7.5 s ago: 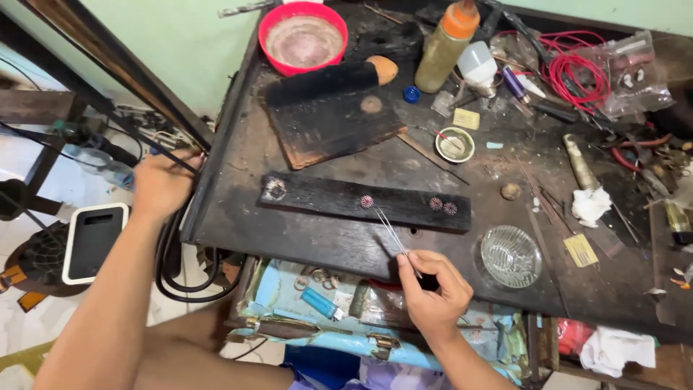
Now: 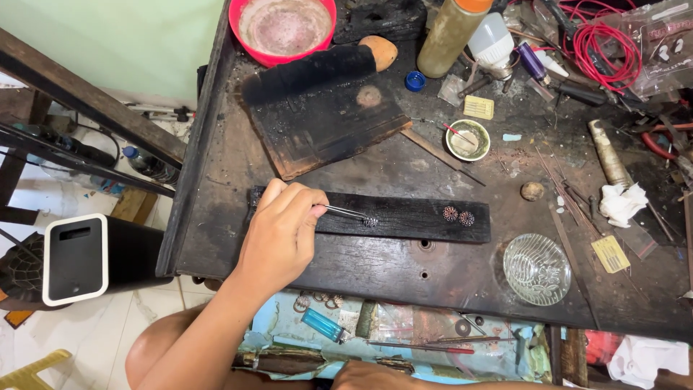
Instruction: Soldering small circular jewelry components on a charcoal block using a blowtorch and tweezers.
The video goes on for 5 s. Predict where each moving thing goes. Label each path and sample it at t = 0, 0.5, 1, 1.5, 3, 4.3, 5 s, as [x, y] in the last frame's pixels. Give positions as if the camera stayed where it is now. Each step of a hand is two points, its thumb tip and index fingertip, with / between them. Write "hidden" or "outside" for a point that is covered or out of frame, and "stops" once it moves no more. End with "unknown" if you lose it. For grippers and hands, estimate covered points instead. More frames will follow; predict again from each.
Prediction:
metal tweezers: [334, 209] [334, 210] [362, 271] [349, 280] stops
bent-neck blowtorch: hidden hidden hidden hidden [434, 313] [360, 336] [334, 313]
left hand: [317, 206]/[321, 212] [315, 209]/[320, 212] [348, 277]/[347, 271] [117, 182]/[122, 166] [315, 333]/[323, 323] outside/[342, 361] [328, 380]/[327, 358]

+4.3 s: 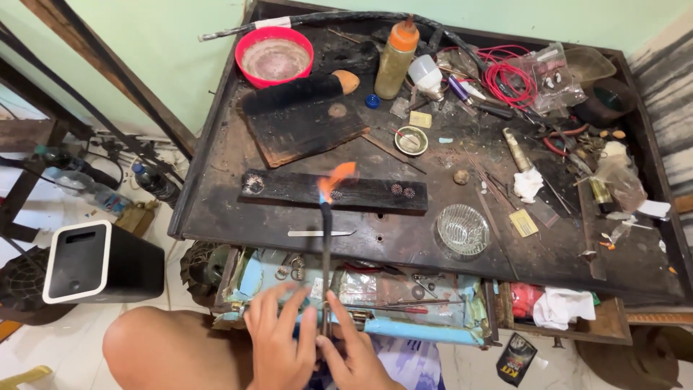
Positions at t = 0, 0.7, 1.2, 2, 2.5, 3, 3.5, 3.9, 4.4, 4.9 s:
metal tweezers: [318, 233] [318, 233] [351, 256] [363, 217] stops
bent-neck blowtorch: [326, 271] [307, 260] stops
left hand: [312, 307]/[311, 289] [301, 309]/[301, 294] [298, 307]/[296, 293] [298, 303]/[297, 294] [295, 300]/[296, 291] stops
right hand: [320, 338]/[330, 290] [309, 270]/[314, 227] [333, 277]/[342, 276] [371, 225]/[370, 219] [367, 222]/[367, 217] stops

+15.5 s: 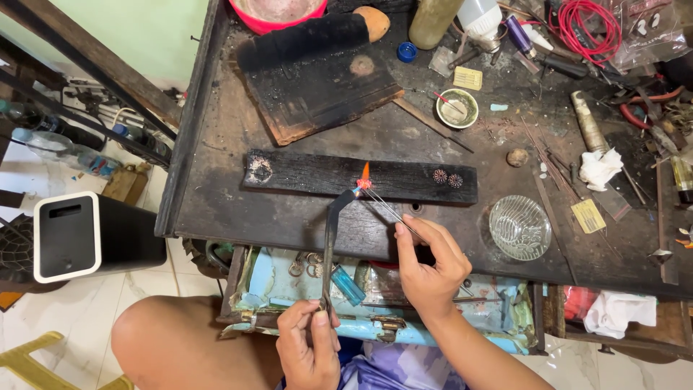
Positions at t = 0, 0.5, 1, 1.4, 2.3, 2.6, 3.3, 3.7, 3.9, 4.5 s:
bent-neck blowtorch: [327, 264] [325, 264] [324, 264] [324, 264] [326, 264] [326, 264] [315, 256] [326, 257] [325, 261] [318, 269]
left hand: [318, 316]/[318, 303] [316, 317]/[315, 305] [316, 318]/[316, 306] [316, 317]/[316, 305] [317, 316]/[317, 303] [317, 316]/[317, 303] [307, 310]/[309, 302] [314, 309]/[313, 301] [314, 313]/[314, 305] [313, 325]/[311, 316]

